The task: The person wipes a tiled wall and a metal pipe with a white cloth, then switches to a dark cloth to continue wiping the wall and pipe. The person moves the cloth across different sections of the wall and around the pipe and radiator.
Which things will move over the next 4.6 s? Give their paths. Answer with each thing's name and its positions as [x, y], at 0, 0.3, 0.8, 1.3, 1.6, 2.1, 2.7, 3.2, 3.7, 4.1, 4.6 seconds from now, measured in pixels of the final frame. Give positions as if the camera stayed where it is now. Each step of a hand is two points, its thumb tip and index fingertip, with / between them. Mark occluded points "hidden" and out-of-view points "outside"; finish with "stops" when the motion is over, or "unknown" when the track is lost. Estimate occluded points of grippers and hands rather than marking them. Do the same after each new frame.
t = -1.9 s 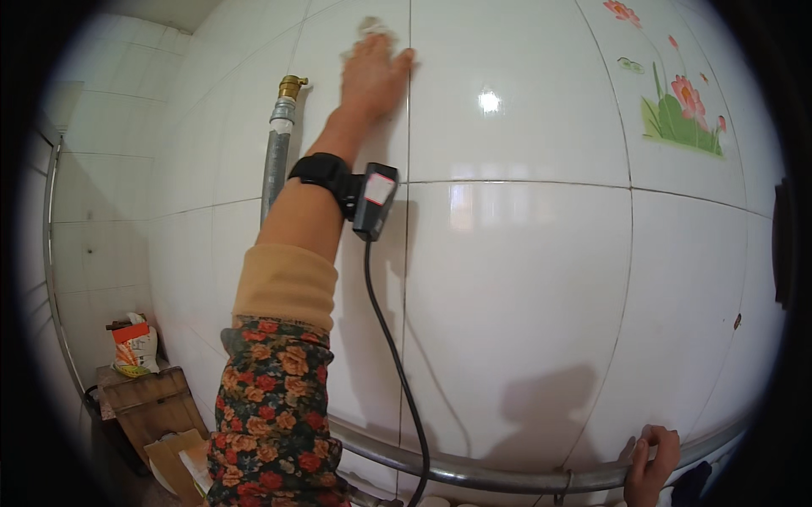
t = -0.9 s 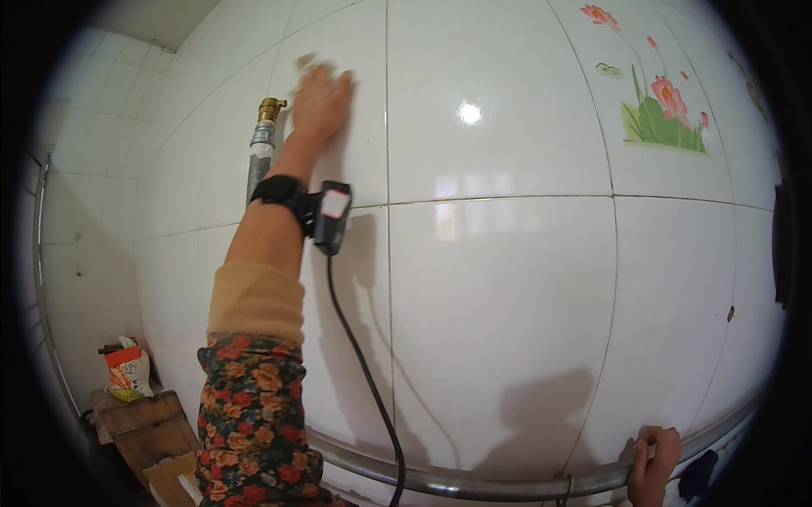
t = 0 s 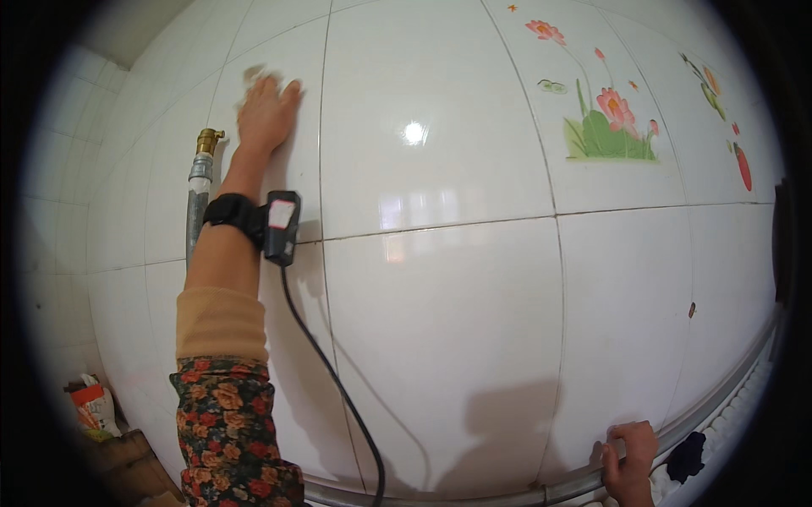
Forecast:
white cloth: [258, 79] [420, 26] [260, 84] [238, 117] [315, 195] [328, 250] [290, 245] [262, 104] [260, 130] [308, 25] [330, 14]
left hand: [296, 84]/[271, 78] [466, 59]/[440, 39] [303, 95]/[275, 86] [287, 127]/[257, 113] [363, 272]/[332, 217] [357, 316]/[348, 270] [274, 410]/[273, 375] [247, 382]/[228, 342] [255, 388]/[229, 345] [254, 392]/[243, 353] [260, 395]/[238, 352]
right hand: [609, 444]/[614, 430] [609, 441]/[615, 427] [617, 441]/[622, 433] [628, 430]/[630, 426] [626, 428]/[628, 419] [371, 346]/[333, 313] [322, 304]/[294, 272] [273, 140]/[267, 122] [296, 159]/[264, 150] [304, 47]/[307, 42] [320, 41]/[323, 29]

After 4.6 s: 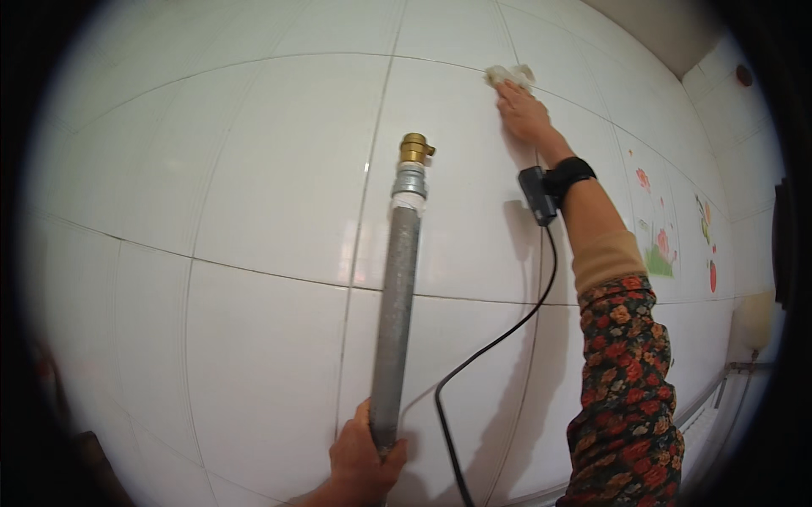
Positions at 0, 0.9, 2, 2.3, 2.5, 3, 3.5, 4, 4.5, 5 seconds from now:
white cloth: [510, 77] [425, 52] [407, 118] [414, 67] [389, 92] [394, 93] [382, 143] [455, 122] [428, 103] [410, 114]
right hand: [492, 96]/[489, 82] [419, 73]/[418, 65] [422, 124]/[421, 140] [397, 102]/[413, 96] [382, 112]/[394, 113] [394, 116]/[399, 110] [396, 141]/[395, 140] [456, 116]/[457, 111] [431, 103]/[436, 100] [416, 113]/[426, 109]

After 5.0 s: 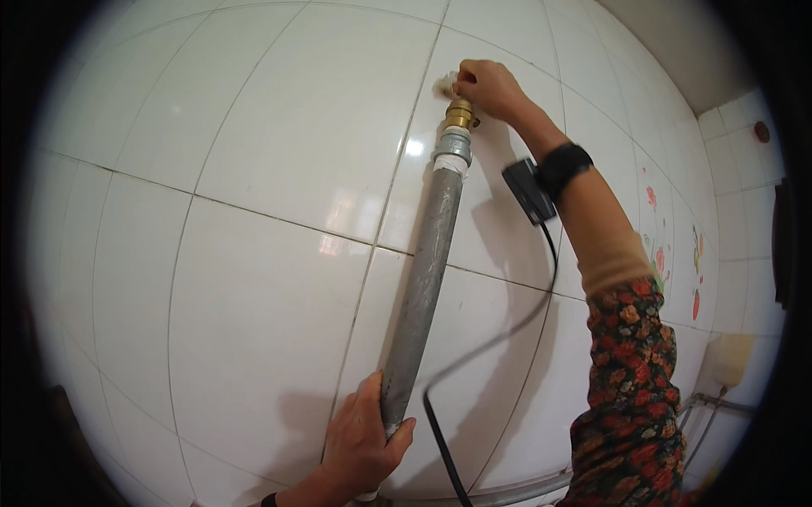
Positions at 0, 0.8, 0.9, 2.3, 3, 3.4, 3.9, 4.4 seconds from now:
white cloth: [448, 85] [456, 72] [456, 75] [491, 376] [504, 409] [362, 283] [391, 220] [433, 85]
left hand: [409, 424]/[378, 373] [407, 424]/[378, 373] [407, 424]/[377, 373] [470, 431]/[446, 383] [500, 410]/[492, 393] [351, 288]/[347, 274] [356, 262]/[385, 243] [404, 109]/[428, 100]
right hand: [454, 85]/[464, 83] [463, 71]/[472, 73] [463, 75]/[472, 77] [500, 357]/[495, 361] [532, 400]/[526, 390] [514, 470]/[508, 462] [501, 484]/[498, 475] [503, 486]/[502, 473]

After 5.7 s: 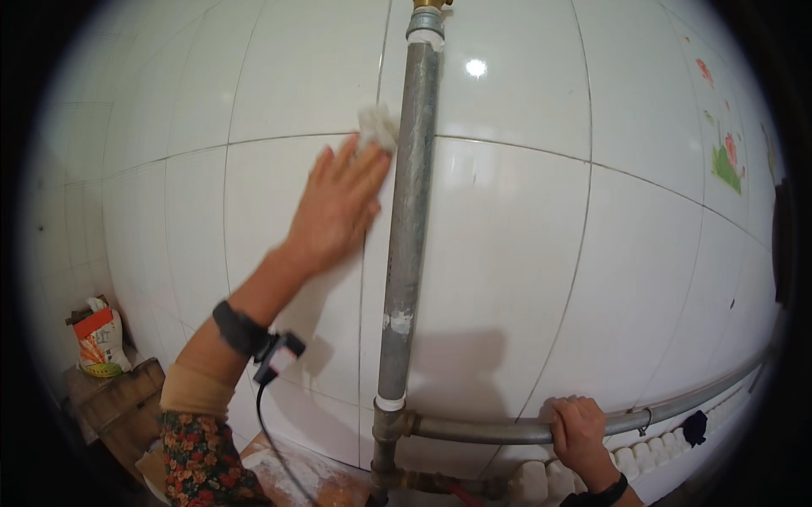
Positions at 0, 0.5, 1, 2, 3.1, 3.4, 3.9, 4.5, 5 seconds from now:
white cloth: [377, 131] [392, 117] [378, 325] [382, 290] [374, 444] [371, 393] [368, 450] [367, 451] [358, 440]
left hand: [371, 206]/[384, 162] [379, 166]/[399, 148] [368, 338]/[377, 337] [369, 314]/[372, 302] [367, 440]/[364, 439] [369, 407]/[360, 407] [368, 451]/[360, 451] [368, 457]/[365, 457] [359, 441]/[357, 439]
right hand: [557, 417]/[555, 406] [559, 416]/[556, 405] [561, 413]/[558, 404] [566, 406]/[562, 399] [571, 402]/[565, 394] [569, 403]/[564, 396] [565, 402]/[561, 394] [600, 384]/[600, 376] [602, 394]/[602, 384]

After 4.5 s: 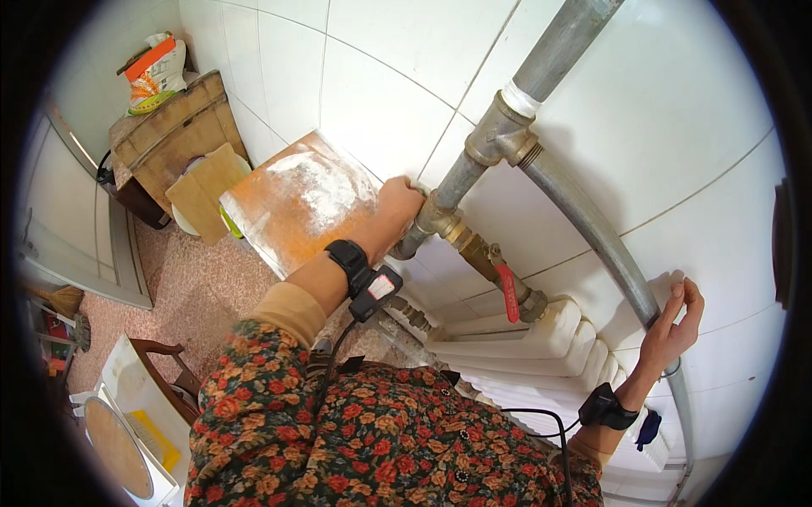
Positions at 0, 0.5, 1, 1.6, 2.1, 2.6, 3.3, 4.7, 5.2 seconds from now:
white cloth: [420, 189] [418, 173] [416, 182] [416, 179] [350, 175] [390, 247] [454, 260] [592, 266] [546, 217]
left hand: [418, 197]/[414, 196] [418, 174]/[416, 171] [418, 192]/[416, 193] [414, 184]/[412, 187] [342, 174]/[354, 162] [379, 257]/[387, 236] [456, 267]/[452, 260] [581, 268]/[584, 262] [576, 254]/[548, 224]
right hand: [680, 288]/[682, 281] [674, 300]/[680, 291] [673, 298]/[681, 290] [674, 298]/[680, 288] [673, 299]/[679, 288] [671, 302]/[677, 293] [696, 315]/[697, 308] [693, 366]/[695, 361] [694, 369]/[696, 360]

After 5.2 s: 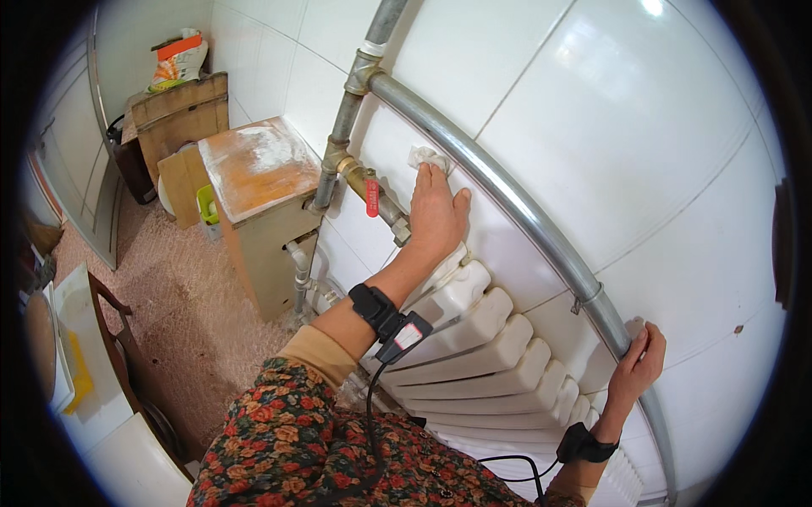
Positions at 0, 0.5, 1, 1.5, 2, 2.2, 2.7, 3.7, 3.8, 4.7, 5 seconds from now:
white cloth: [428, 160] [450, 169] [428, 186] [357, 145] hidden hidden hidden [402, 163] [401, 154] [393, 144] [385, 135]
left hand: [462, 196]/[433, 169] [500, 216]/[461, 180] [476, 192]/[432, 177] [383, 116]/[360, 145] [366, 108]/[363, 130] [371, 104]/[362, 132] [383, 102]/[369, 120] [432, 160]/[412, 160] [430, 153]/[409, 150] [421, 155]/[413, 159] [401, 138]/[395, 147]

